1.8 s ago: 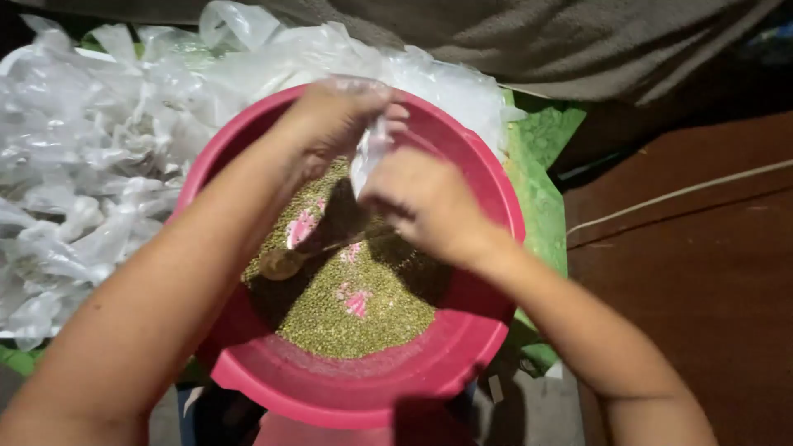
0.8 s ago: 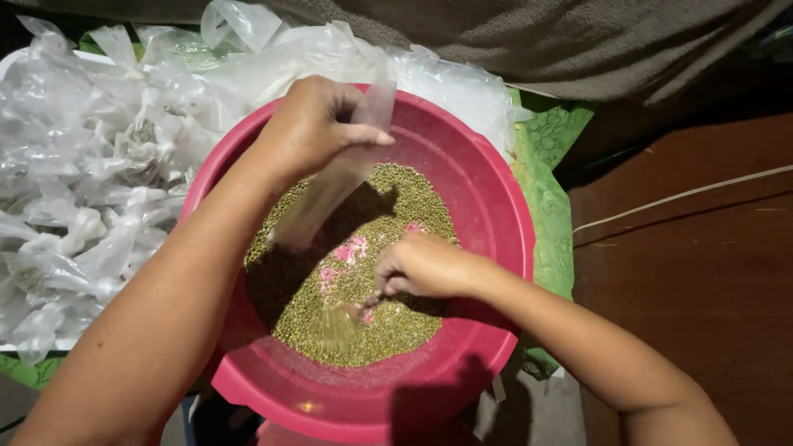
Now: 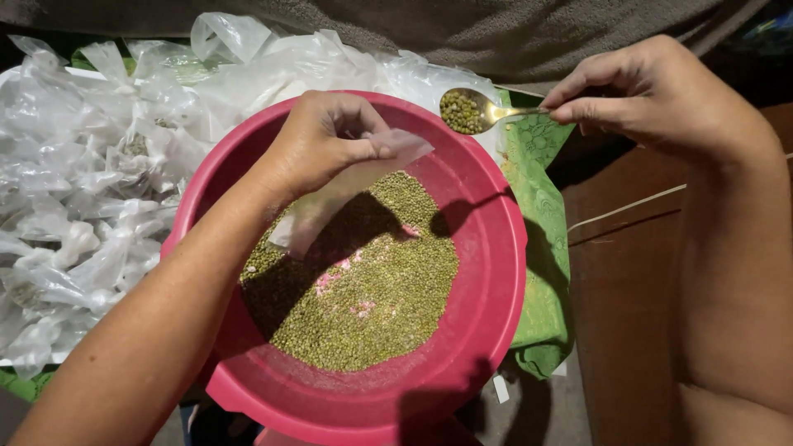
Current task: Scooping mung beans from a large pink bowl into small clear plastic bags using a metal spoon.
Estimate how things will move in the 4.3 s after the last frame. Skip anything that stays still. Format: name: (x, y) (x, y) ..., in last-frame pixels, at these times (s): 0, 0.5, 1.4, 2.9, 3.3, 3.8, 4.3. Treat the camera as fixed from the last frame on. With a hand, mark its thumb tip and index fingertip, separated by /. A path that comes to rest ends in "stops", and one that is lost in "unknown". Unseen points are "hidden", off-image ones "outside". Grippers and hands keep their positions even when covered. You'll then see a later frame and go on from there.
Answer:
gold metal spoon: (506, 113) (490, 117) (460, 169) (406, 204) (346, 247) stops
small clear plastic bag: (347, 186) (346, 186) (337, 178) (339, 163) (344, 159) (400, 96) (406, 103)
left hand: (396, 152)/(390, 144) (397, 161)/(385, 141) (386, 144)/(387, 114) (372, 128)/(371, 81) (388, 134)/(380, 92) (403, 158)/(411, 135) (385, 151)/(375, 158)
right hand: (560, 116)/(545, 108) (541, 117)/(528, 110) (536, 129)/(506, 161) (425, 207)/(425, 206) (385, 123)/(399, 117) (442, 30)/(455, 34) (387, 84)/(353, 101)

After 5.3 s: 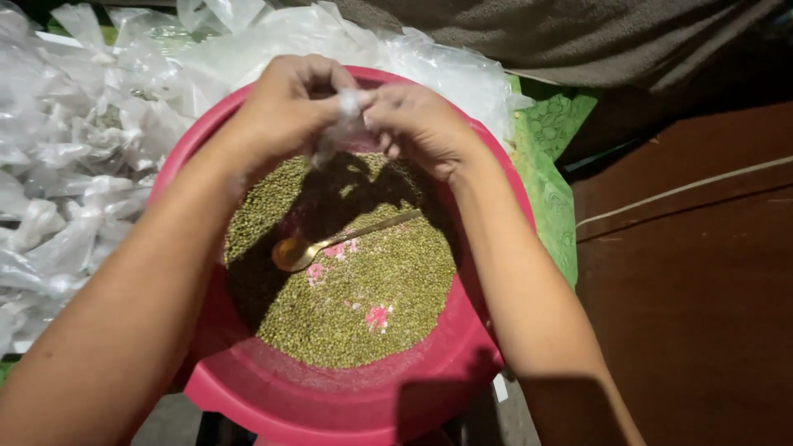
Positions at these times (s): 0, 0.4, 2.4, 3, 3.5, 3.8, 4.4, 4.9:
small clear plastic bag: (347, 114) (348, 75) hidden hidden hidden hidden hidden hidden
small clear plastic bag: hidden hidden (532, 164) (462, 116) (378, 21) (353, 26) (321, 9) outside
left hand: (372, 99)/(358, 112) (343, 82)/(339, 58) (287, 121)/(289, 109) (420, 68)/(424, 55) (333, 24)/(326, 17) (366, 52)/outside outside outside
right hand: (364, 130)/(363, 126) (350, 97)/(367, 82) (553, 170)/(562, 170) (518, 149)/(537, 140) (476, 24)/(485, 8) (433, 22)/(414, 2) (409, 71)/(411, 41) (387, 42)/(393, 33)

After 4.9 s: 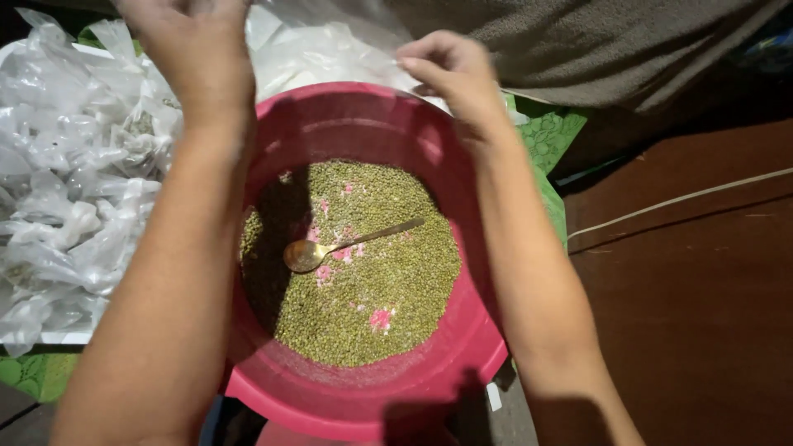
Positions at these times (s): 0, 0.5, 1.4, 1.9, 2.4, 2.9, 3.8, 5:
gold metal spoon: (351, 242) (351, 242) (437, 262) (483, 204) (496, 129) (523, 73) (494, 156) (351, 237)
small clear plastic bag: (332, 31) (429, 117) (381, 134) (381, 146) (380, 160) (373, 156) (373, 155) (408, 103)
left hand: outside (439, 93)/(440, 89) (411, 137)/(401, 80) (407, 154)/(402, 97) (412, 171)/(419, 109) (410, 153)/(416, 58) (397, 146)/(421, 60) (422, 150)/(405, 29)
right hand: (399, 68)/(405, 61) (441, 127)/(447, 115) (459, 249)/(460, 254) (524, 207)/(500, 202) (551, 130)/(532, 121) (565, 84)/(561, 81) (536, 168)/(525, 154) (451, 72)/(456, 61)

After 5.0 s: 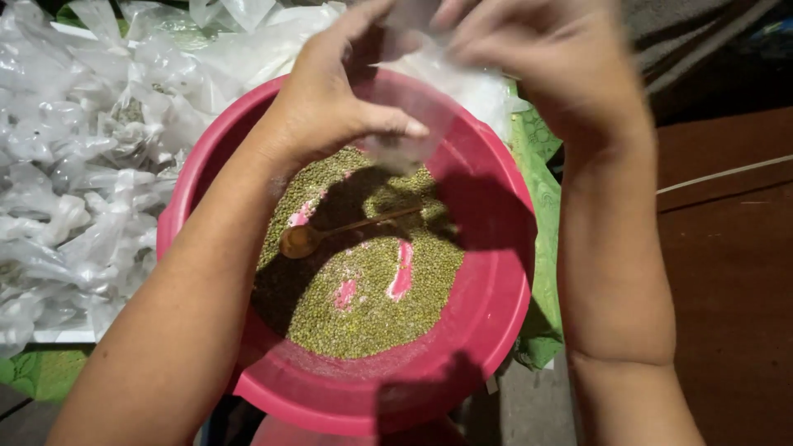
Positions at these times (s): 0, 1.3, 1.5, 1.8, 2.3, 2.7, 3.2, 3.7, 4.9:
small clear plastic bag: (411, 87) (476, 91) (473, 100) (425, 84) (380, 99) (382, 99) (406, 94) (404, 89) (375, 82)
left hand: (425, 137)/(408, 6) (451, 110)/(418, 142) (445, 122)/(416, 151) (372, 103)/(360, 99) (402, 91)/(384, 90) (388, 106)/(388, 84) (421, 116)/(402, 96) (433, 106)/(403, 80) (378, 73)/(374, 77)
right hand: (458, 53)/(463, 42) (530, 25)/(494, 66) (556, 21)/(523, 71) (484, 35)/(477, 60) (393, 96)/(402, 88) (393, 73)/(388, 83) (433, 56)/(431, 48) (428, 58)/(427, 50) (381, 98)/(392, 96)

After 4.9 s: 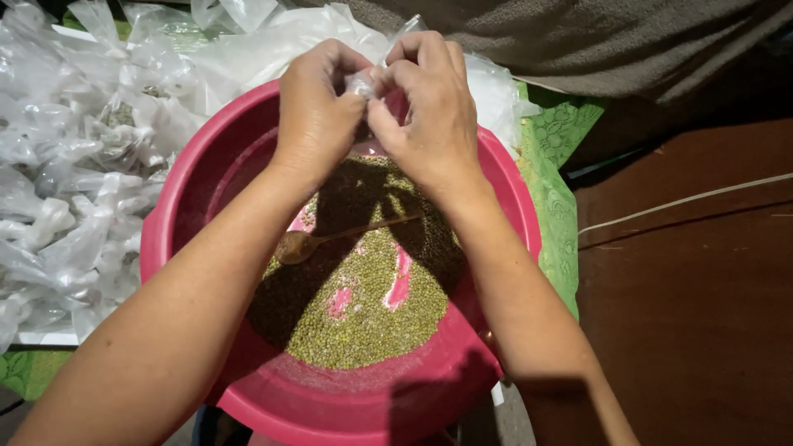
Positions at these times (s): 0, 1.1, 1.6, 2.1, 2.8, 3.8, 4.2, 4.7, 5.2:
gold metal spoon: (344, 233) (344, 233) (344, 233) (344, 233) (344, 233) (347, 291) (475, 182) (510, 104) (491, 110)
small clear plastic bag: (372, 84) (397, 72) hidden hidden hidden hidden hidden hidden hidden
small clear plastic bag: hidden hidden hidden (521, 123) (378, 122) (341, 145) (359, 150) (374, 172) (376, 171)
left hand: (375, 74)/(371, 79) (385, 105)/(381, 71) unknown
right hand: (377, 100)/(388, 98) (420, 73)/(414, 68) (539, 159)/(537, 147) (552, 131)/(551, 126) (446, 67)/(458, 65) (358, 286)/(363, 287) (513, 192)/(491, 186) (547, 108)/(533, 97) (525, 116)/(514, 105)

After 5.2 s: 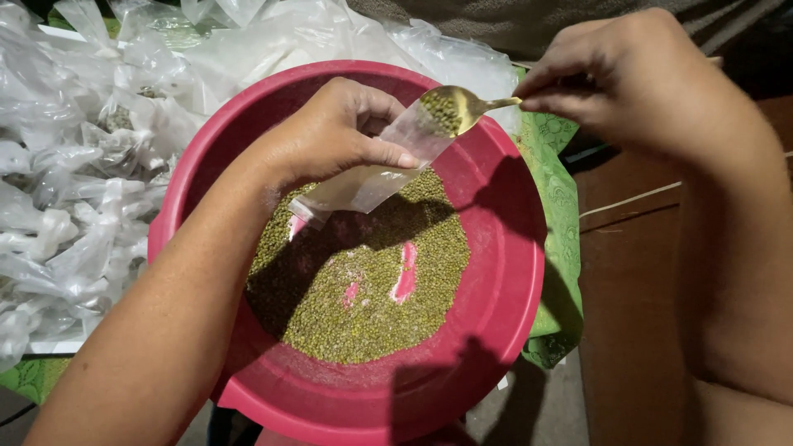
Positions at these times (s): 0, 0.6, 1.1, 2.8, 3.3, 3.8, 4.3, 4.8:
gold metal spoon: (496, 104) (404, 221) (447, 200) (335, 230) stops
small clear plastic bag: (378, 167) (359, 145) (360, 155) (438, 62) (432, 73) (381, 83) (364, 95) (362, 57)
left hand: (418, 169)/(420, 146) (398, 125)/(399, 95) (404, 142)/(403, 109) (411, 89)/(412, 120) (421, 112)/(404, 139) (336, 82)/(344, 73) (386, 79)/(369, 92) (362, 63)/(356, 67)
right hand: (528, 107)/(518, 96) (423, 211)/(420, 225) (472, 210)/(462, 202) outside/(587, 20) (418, 52)/(378, 72) (435, 92)/(447, 108) (393, 89)/(396, 88) (392, 73)/(411, 33)

